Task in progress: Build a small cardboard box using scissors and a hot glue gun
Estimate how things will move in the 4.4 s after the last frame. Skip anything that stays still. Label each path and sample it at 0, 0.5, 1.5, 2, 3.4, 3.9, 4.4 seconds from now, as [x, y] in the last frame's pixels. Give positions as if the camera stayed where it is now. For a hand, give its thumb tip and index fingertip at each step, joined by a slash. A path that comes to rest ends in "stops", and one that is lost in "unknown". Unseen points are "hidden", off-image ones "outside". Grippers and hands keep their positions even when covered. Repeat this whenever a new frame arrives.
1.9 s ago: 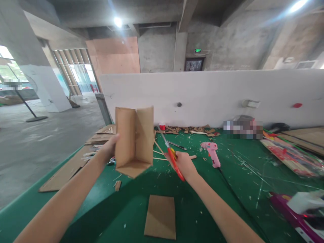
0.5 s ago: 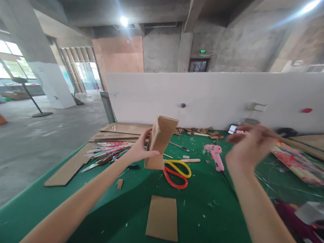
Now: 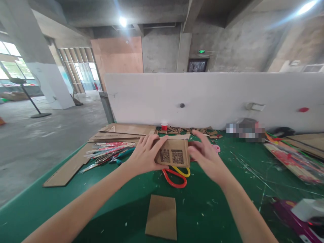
partly built cardboard box: [173, 151] [170, 145] [162, 140] [163, 143] [158, 135] [148, 125] [144, 127]
red and yellow scissors: [173, 173] [173, 173] [173, 173] [173, 173] [168, 169] [172, 164] [172, 163]
left hand: [168, 168]/[167, 137] [157, 162]/[162, 130] [166, 147]/[166, 143] [169, 152]/[169, 148] [158, 145]/[159, 141] [151, 139]/[150, 134] [150, 139]/[148, 134]
right hand: [192, 146]/[193, 133] [187, 159]/[184, 143] [172, 155]/[170, 149] [172, 159]/[171, 153] [177, 168]/[175, 164] [178, 175]/[182, 171] unknown

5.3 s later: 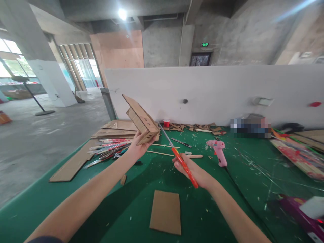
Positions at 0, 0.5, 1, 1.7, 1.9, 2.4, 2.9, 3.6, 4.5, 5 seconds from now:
partly built cardboard box: [142, 120] [144, 119] [144, 119] [146, 118] [145, 118] [145, 118] [145, 118] [147, 118] [152, 120] [157, 124]
left hand: [148, 131]/[146, 127] [151, 132]/[149, 127] [153, 132]/[150, 129] [154, 133]/[151, 128] [154, 132]/[151, 128] [154, 133]/[150, 127] [155, 134]/[150, 126] [158, 134]/[153, 124] [161, 136]/[156, 125] [164, 140]/[161, 130]
right hand: [174, 162]/[175, 163] [174, 164]/[175, 163] [172, 162]/[178, 163] [174, 166]/[177, 165] [174, 166]/[178, 166] [173, 164]/[180, 167] [173, 164]/[180, 166] stops

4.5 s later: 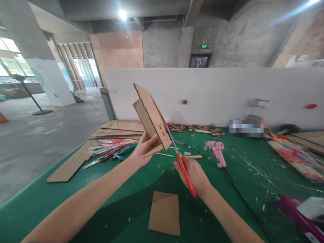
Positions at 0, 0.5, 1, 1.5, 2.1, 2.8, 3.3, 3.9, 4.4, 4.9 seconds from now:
partly built cardboard box: [152, 120] [157, 125] [157, 125] [158, 126] [162, 132] [162, 133] [164, 135] [166, 136] [164, 137] [166, 145]
red and yellow scissors: [181, 159] [182, 160] [181, 159] [182, 159] [183, 159] [183, 160] [184, 160] [185, 161] [185, 160] [188, 155]
left hand: [160, 136]/[156, 125] [164, 141]/[161, 131] [164, 142]/[162, 133] [165, 144]/[163, 135] [167, 145]/[165, 138] [167, 146]/[167, 142] [169, 150]/[169, 143] [171, 151]/[169, 145] [169, 150]/[171, 146] [168, 154]/[171, 149]

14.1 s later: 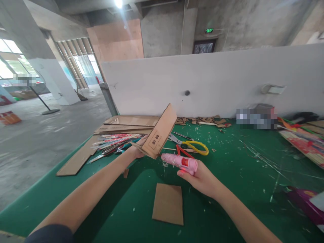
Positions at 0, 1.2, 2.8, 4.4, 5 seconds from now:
partly built cardboard box: [159, 133] [164, 139] [168, 135] stops
pink hot glue gun: [181, 163] [219, 140] [207, 142] [210, 136] [204, 150]
left hand: [153, 138]/[157, 137] [159, 143]/[159, 133] [148, 140]/[148, 138] [165, 160]/[176, 158] [186, 160]/[190, 158]
right hand: [179, 172]/[176, 171] [209, 144]/[204, 144] [198, 146]/[201, 160] [204, 145]/[205, 137] [198, 160]/[202, 150]

